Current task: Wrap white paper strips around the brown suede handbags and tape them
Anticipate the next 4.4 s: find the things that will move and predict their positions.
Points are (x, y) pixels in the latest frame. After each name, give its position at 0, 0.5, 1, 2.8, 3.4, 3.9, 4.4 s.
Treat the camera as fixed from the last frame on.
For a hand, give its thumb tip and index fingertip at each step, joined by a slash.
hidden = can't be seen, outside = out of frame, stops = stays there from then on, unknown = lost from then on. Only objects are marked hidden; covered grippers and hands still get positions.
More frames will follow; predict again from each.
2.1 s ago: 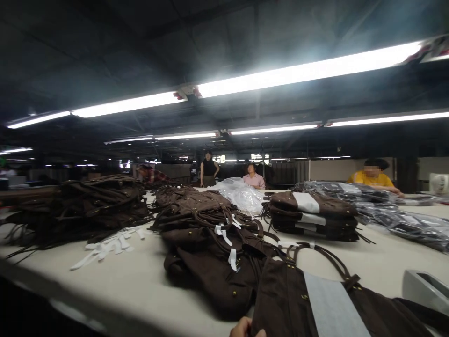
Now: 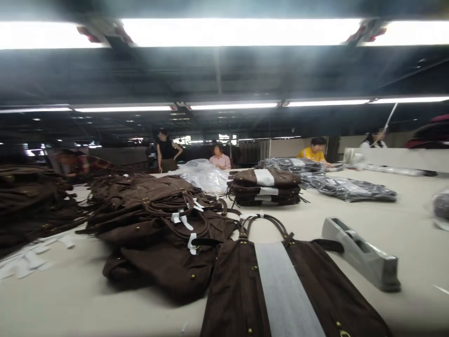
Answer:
brown suede handbag with white paper band: hidden (301, 334) (286, 284) (258, 271) (259, 281) (259, 277) (260, 284)

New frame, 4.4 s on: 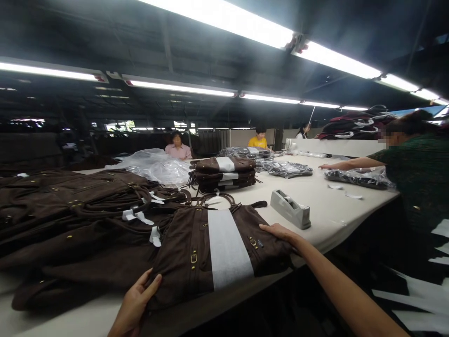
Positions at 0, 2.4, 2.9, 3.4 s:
brown suede handbag with white paper band: (224, 249) hidden hidden (226, 121)

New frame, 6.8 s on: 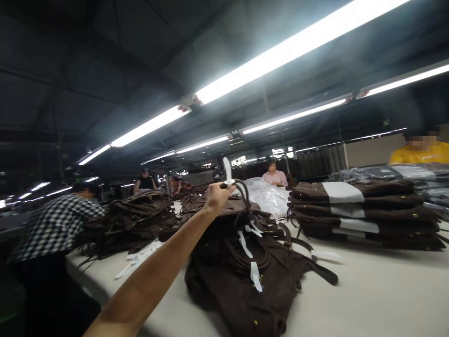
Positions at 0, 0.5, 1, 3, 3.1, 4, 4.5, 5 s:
brown suede handbag with zipper pocket: (214, 217) (263, 305) outside outside outside outside outside outside
left hand: (237, 186)/(233, 191) (372, 249)/(360, 273) outside (283, 328)/(269, 308) (281, 319)/(270, 309) (291, 308)/(286, 315) (278, 289)/(277, 300) (262, 284)/(262, 296)

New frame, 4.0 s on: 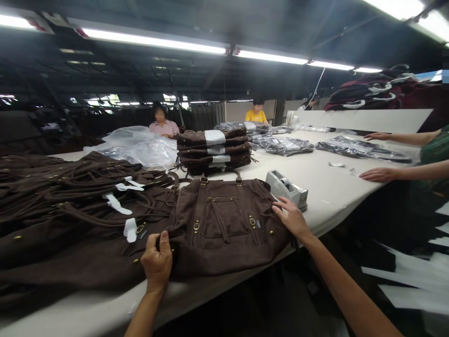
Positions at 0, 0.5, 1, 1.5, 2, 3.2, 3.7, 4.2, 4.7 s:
brown suede handbag with zipper pocket: (226, 225) (220, 234) (212, 221) (218, 218) (218, 221) (223, 215) (225, 216) (223, 221) (225, 218)
left hand: (165, 233)/(162, 241) (144, 227)/(145, 237) (132, 233)/(135, 242) (193, 247)/(188, 231) (183, 238)/(174, 238) (182, 249)/(188, 248) (168, 243)/(187, 231) (160, 266)/(182, 246) (185, 248)/(187, 250)
right hand: (272, 208)/(271, 203) (274, 258)/(265, 225) (265, 207)/(261, 206) (264, 205)/(259, 202) (247, 209)/(245, 199) (275, 227)/(270, 229) (279, 235)/(269, 235) (281, 242)/(263, 232) (256, 230)/(249, 213)

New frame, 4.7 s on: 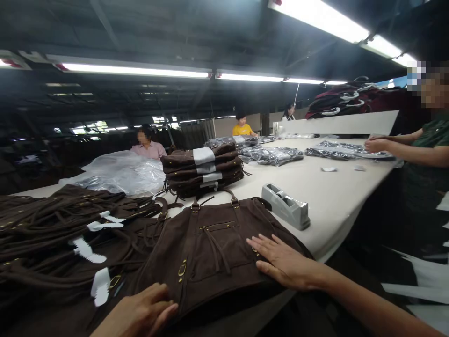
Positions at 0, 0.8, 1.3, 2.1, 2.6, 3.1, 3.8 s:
brown suede handbag with zipper pocket: (221, 253) (229, 260) (230, 260) (311, 199) (172, 251) (194, 267) (207, 273)
left hand: (171, 308)/(175, 309) (180, 331)/(204, 306) (229, 311)/(236, 284) unknown
right hand: (259, 265)/(248, 241) (287, 271)/(302, 249) (304, 271)/(311, 255) (252, 207)/(258, 179) (170, 277)/(168, 252) (228, 331)/(207, 281) (262, 290)/(232, 283)

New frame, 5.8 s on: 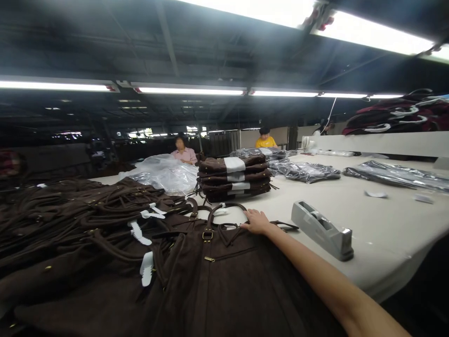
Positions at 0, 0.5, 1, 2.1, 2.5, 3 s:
brown suede handbag with zipper pocket: (235, 284) (229, 272) (237, 265) (236, 268) (235, 273) (235, 277)
right hand: (241, 226)/(244, 213) (242, 208)/(249, 218) (244, 213)/(249, 217) (250, 238)/(243, 236) (246, 237)/(240, 242) (243, 235)/(241, 240)

